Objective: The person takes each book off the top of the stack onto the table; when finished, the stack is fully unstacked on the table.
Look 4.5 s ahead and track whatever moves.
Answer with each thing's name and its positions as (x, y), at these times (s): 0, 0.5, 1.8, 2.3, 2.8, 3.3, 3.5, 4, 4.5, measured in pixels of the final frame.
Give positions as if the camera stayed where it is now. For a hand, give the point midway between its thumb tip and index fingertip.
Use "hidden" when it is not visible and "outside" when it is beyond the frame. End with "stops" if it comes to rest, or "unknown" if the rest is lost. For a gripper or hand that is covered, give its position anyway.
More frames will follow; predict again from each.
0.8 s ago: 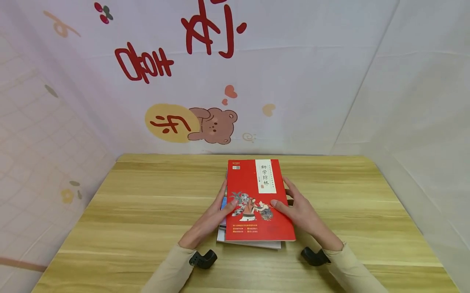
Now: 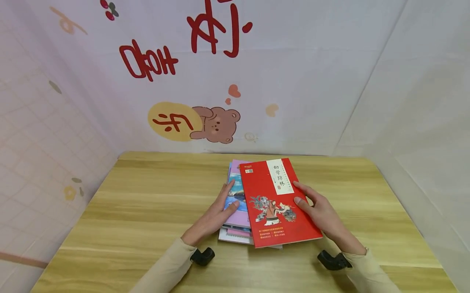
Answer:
red book with white title strip: (278, 200) (293, 198) (351, 187) (358, 183) (359, 184) (357, 187) (356, 189) (357, 183) (357, 183)
right hand: (294, 193) (315, 187) (378, 181) (382, 176) (379, 175) (375, 183) (374, 186) (358, 180) (323, 187)

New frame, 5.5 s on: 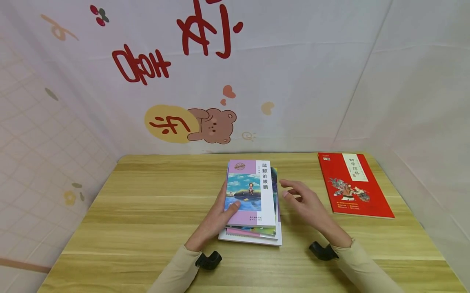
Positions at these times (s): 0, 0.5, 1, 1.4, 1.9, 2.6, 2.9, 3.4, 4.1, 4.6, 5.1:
lilac book with whale and sea cover: (250, 191) (254, 192) (265, 195) (275, 193) (289, 185) (308, 178) (311, 178) (306, 177) (304, 181) stops
green dinosaur comic book: (261, 230) (261, 230) (261, 230) (261, 230) (261, 230) (261, 230) (261, 230) (261, 230) (261, 230) (261, 230) (251, 199)
right hand: (281, 189) (271, 188) (275, 189) (287, 185) (303, 176) (324, 169) (326, 169) (320, 167) (315, 175) (311, 177) (282, 193)

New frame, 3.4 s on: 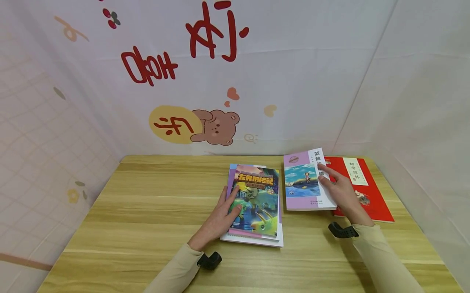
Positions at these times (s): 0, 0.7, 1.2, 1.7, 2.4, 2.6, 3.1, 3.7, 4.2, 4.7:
green dinosaur comic book: (255, 200) (255, 200) (255, 200) (251, 198) (236, 206) (227, 205) (196, 197) (163, 186) (143, 185) (139, 190)
right hand: (321, 170) (316, 178) (312, 179) (283, 194) (269, 201) stops

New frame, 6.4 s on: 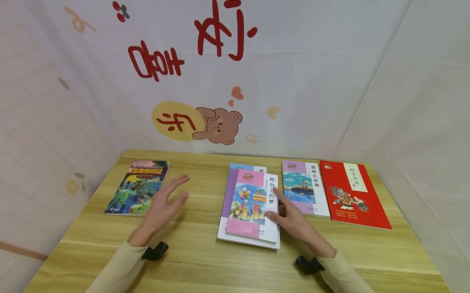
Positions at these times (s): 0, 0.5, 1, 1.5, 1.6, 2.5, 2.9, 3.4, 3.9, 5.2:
pink book with colorful city cover: (253, 204) (253, 204) (247, 205) (238, 206) (237, 207) (219, 199) (214, 193) (202, 185) (193, 181) (188, 184)
left hand: (187, 186) (229, 201) (235, 206) (225, 208) (222, 207) (203, 199) (197, 196) (184, 189) (176, 184) (174, 185)

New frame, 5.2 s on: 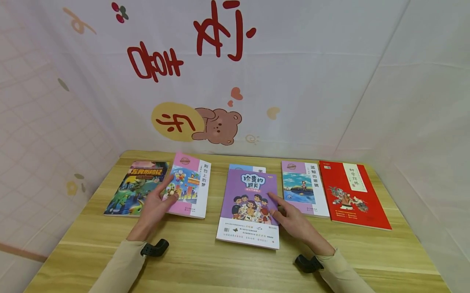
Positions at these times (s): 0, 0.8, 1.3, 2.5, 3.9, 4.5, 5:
purple book with cartoon children: (249, 207) (249, 207) (249, 207) (280, 212) (347, 240) (372, 258) (380, 271)
left hand: (173, 185) (171, 191) (199, 195) (231, 209) stops
right hand: (270, 203) (270, 203) (268, 202) (298, 204) (373, 231) (404, 251) (415, 264)

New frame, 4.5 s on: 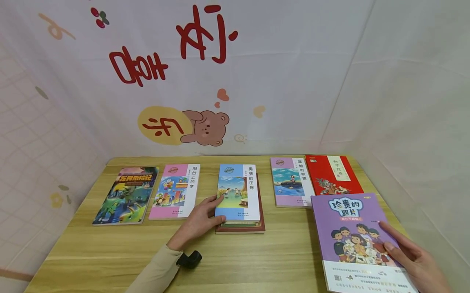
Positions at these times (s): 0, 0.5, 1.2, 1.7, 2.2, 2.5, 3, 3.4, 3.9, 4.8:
purple book with cartoon children: (358, 242) (366, 253) (366, 254) (362, 249) stops
light blue book with field cover: (238, 191) (238, 191) (238, 191) (238, 191) (237, 192) (238, 192) (241, 192) (243, 192) (245, 192) (257, 187)
right hand: (386, 233) (396, 244) (388, 257) (386, 238) (330, 202) (305, 196) (274, 195) (262, 191) (258, 184) (270, 182)

